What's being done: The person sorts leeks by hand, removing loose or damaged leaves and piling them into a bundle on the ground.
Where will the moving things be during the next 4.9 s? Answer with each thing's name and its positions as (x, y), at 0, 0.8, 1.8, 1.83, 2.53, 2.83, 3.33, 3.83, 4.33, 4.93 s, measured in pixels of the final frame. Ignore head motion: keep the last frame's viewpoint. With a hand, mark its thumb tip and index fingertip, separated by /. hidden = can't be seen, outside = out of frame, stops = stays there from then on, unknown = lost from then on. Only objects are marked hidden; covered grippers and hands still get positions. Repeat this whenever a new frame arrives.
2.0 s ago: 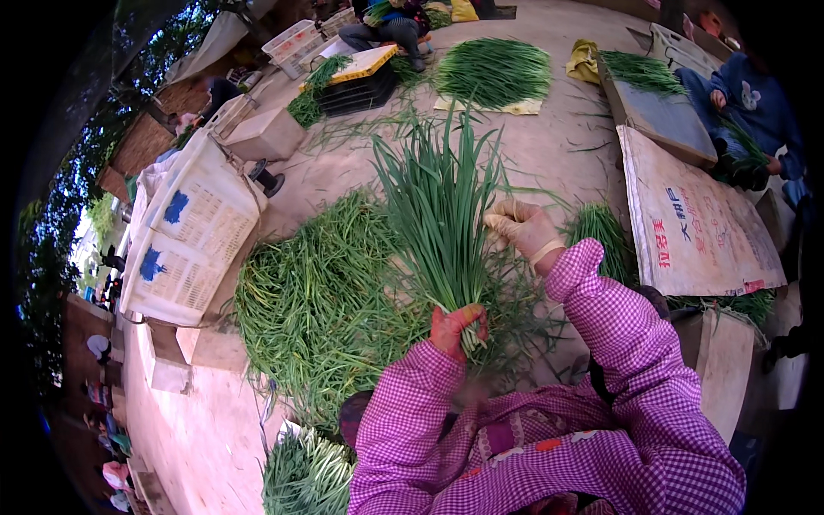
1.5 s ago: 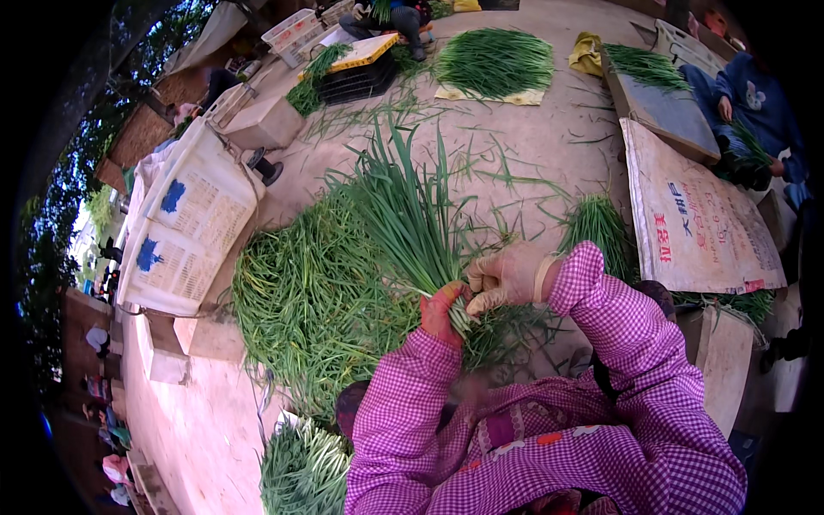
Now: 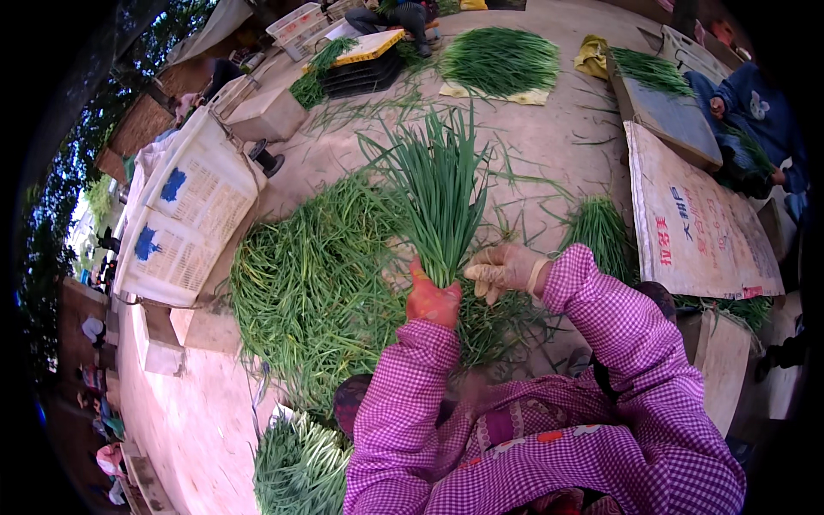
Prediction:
bunch of green leeks: (439, 219) (498, 200) (401, 279) (400, 281) (390, 290) (378, 291) (377, 283) (359, 279) (357, 261) (444, 250)
left hand: (458, 288)/(411, 261) (483, 281)/(463, 254) (409, 266)/(420, 259) (411, 267)/(421, 260) (378, 273)/(388, 268) (361, 276)/(370, 271) (375, 270)/(383, 261) (379, 274)/(382, 270) (396, 275)/(401, 271) (469, 289)/(474, 290)
right hand: (465, 270)/(471, 280) (487, 227)/(479, 221) (463, 263)/(448, 263) (461, 263)/(446, 263) (481, 229)/(475, 231) (511, 197)/(514, 189) (467, 288)/(462, 278) (466, 296)/(472, 288) (513, 233)/(516, 225) (487, 232)/(484, 207)

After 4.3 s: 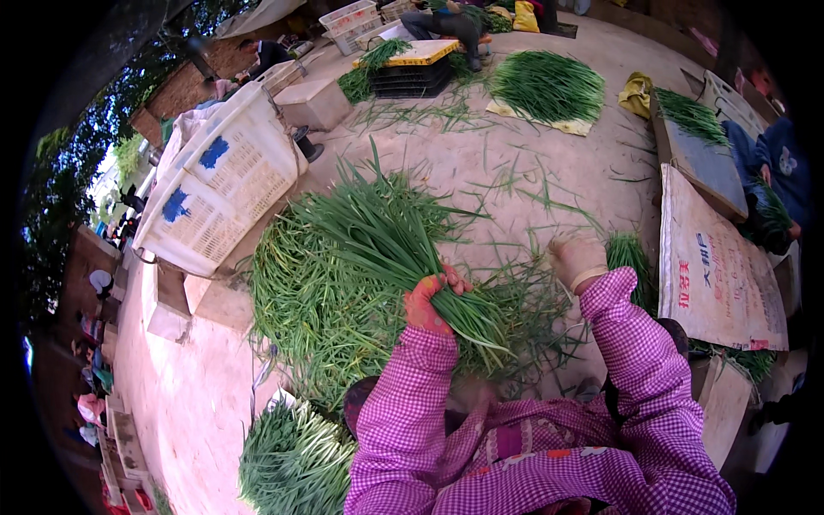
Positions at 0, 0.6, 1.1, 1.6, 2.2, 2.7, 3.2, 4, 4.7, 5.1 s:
bunch of green leeks: (402, 257) (486, 261) (490, 261) (483, 259) (484, 261) (503, 268) (502, 267) (501, 269) (499, 264) (484, 263)
left hand: (439, 278)/(443, 274) (504, 303)/(507, 304) (505, 303)/(508, 310) (506, 298)/(508, 302) (505, 302)/(501, 293) (514, 312)/(511, 304) (512, 314)/(514, 313) (510, 315)/(514, 317) (509, 311)/(511, 318) (500, 307)/(498, 316)
right hand: (551, 256)/(555, 249) (532, 250)/(533, 226) (560, 223)/(562, 211) (512, 287)/(513, 272) (556, 223)/(560, 215) (545, 243)/(549, 228) (575, 201)/(579, 194) (580, 202)/(580, 192) (560, 220)/(565, 219) (563, 231)/(567, 223)

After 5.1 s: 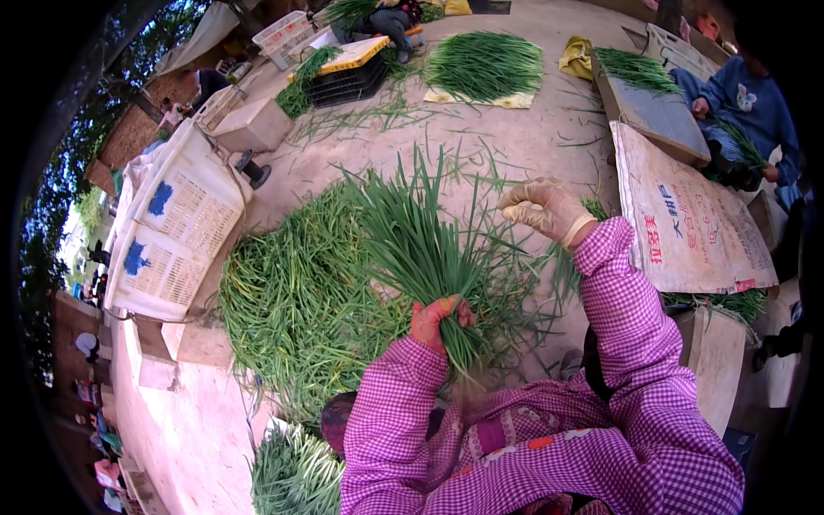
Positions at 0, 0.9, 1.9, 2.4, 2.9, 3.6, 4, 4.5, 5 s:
bunch of green leeks: (431, 260) (455, 259) (458, 262) (457, 262) (454, 263) (452, 268) (444, 273) (437, 277) (419, 276)
left hand: (456, 301)/(457, 311) (476, 311)/(478, 308) (474, 314)/(477, 315) (470, 311)/(476, 324) (467, 306)/(472, 320) (472, 302)/(467, 293) (469, 298)/(460, 293) (458, 290)/(458, 292) (446, 279)/(456, 279)
right hand: (506, 213)/(511, 203) (498, 229)/(502, 219) (507, 190)/(508, 180) (493, 224)/(493, 216) (493, 237)/(491, 228) (479, 215)/(481, 200) (485, 218)/(484, 205) (735, 155)/(742, 148) (514, 286)/(503, 255)

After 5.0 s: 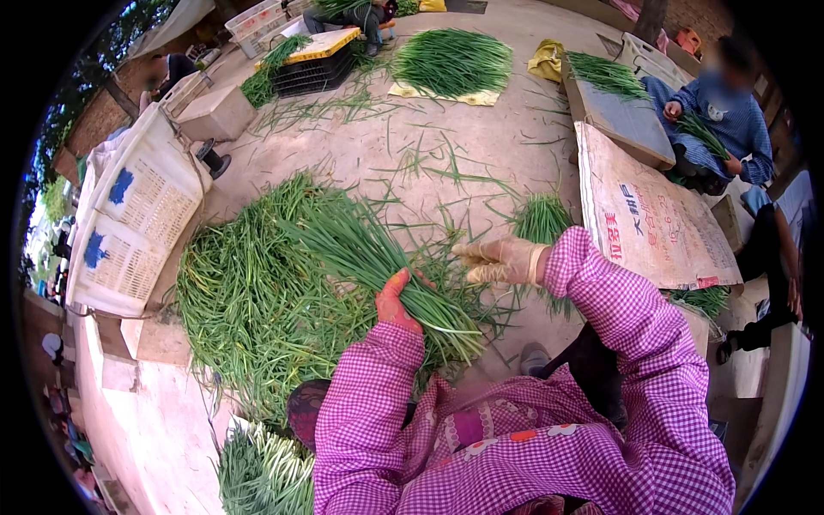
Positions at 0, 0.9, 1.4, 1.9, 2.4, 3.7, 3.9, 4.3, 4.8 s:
bunch of green leeks: (376, 268) (402, 253) (452, 215) (410, 244) (385, 270) (423, 256) (423, 254) (396, 252) (409, 250)
left hand: (403, 271)/(413, 271) (422, 274)/(417, 256) (423, 271)/(420, 262) (428, 281)/(440, 274) (397, 293)/(428, 239) (450, 305)/(453, 280) (450, 301)/(451, 278) (429, 287)/(428, 279) (441, 294)/(435, 279)
right hand: (473, 277)/(461, 247) (440, 310)/(439, 285) (453, 251)/(443, 249) (441, 292)/(429, 297) (457, 335)/(422, 353) (488, 173)/(486, 179) (499, 162)/(495, 172) (485, 181)/(483, 154) (454, 226)/(451, 221)

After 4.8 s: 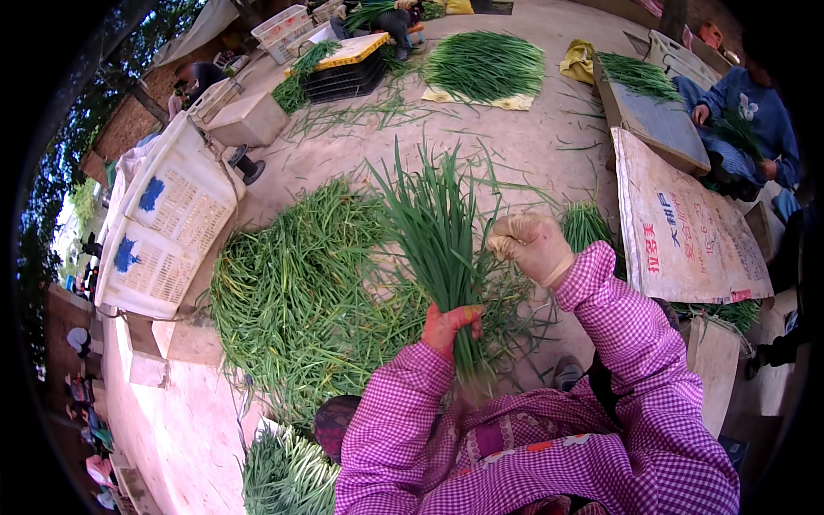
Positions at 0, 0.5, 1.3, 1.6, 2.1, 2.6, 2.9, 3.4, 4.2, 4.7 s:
bunch of green leeks: (449, 264) (456, 265) (460, 266) (452, 266) (424, 257) (391, 280) (408, 268) (424, 269) (417, 270) (452, 268)
left hand: (479, 310)/(474, 293) (482, 315)/(480, 294) (484, 321)/(482, 299) (476, 315)/(479, 296) (458, 298)/(452, 288) (431, 279)/(427, 282) (441, 282)/(440, 271) (438, 288)/(441, 261) (443, 292)/(447, 271) (472, 305)/(475, 296)
right hand: (495, 243)/(493, 237) (502, 228)/(508, 214) (492, 236)/(494, 221) (517, 209)/(520, 191) (518, 206)/(514, 200) (461, 349)/(456, 284) (466, 326)/(471, 278) (466, 330)/(455, 313) (466, 282)/(462, 274) (464, 280)/(458, 249)

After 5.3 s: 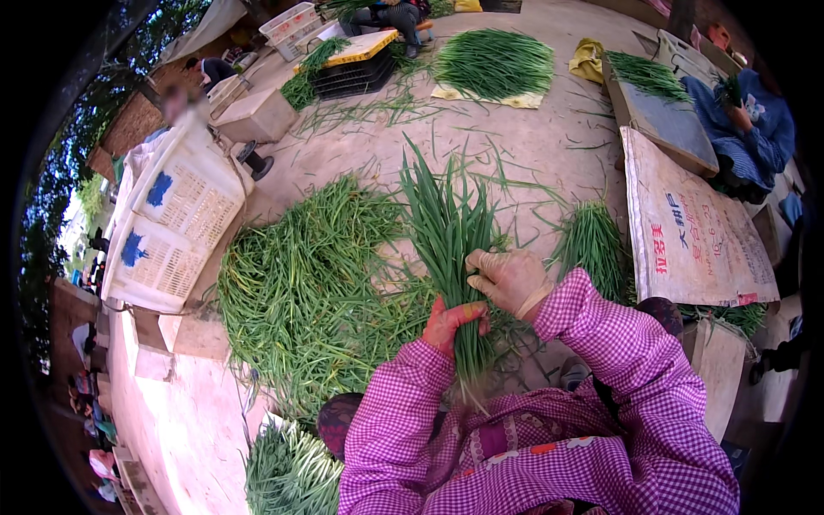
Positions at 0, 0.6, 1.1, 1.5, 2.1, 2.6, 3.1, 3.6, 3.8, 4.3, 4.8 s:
bunch of green leeks: (457, 268) (443, 274) (448, 274) (448, 266) (458, 264) (446, 264) (460, 268) (456, 270) (455, 272) (450, 267) (435, 265)
left hand: (480, 306)/(480, 294) (466, 298)/(468, 302) (478, 301)/(476, 297) (481, 293)/(478, 290) (482, 296)/(477, 289) (452, 279)/(475, 278) (472, 289)/(492, 289) (476, 289)/(480, 303) (472, 290)/(477, 306) (477, 290)/(480, 306) (460, 284)/(463, 296)
right hand: (474, 281)/(477, 265) (485, 252)/(478, 234) (474, 282)/(475, 268) (478, 271)/(482, 258) (511, 213)/(514, 206) (514, 210)/(509, 194) (492, 253)/(489, 232) (515, 220)/(517, 211) (516, 214)/(513, 197) (477, 272)/(478, 260) (497, 238)/(493, 223)

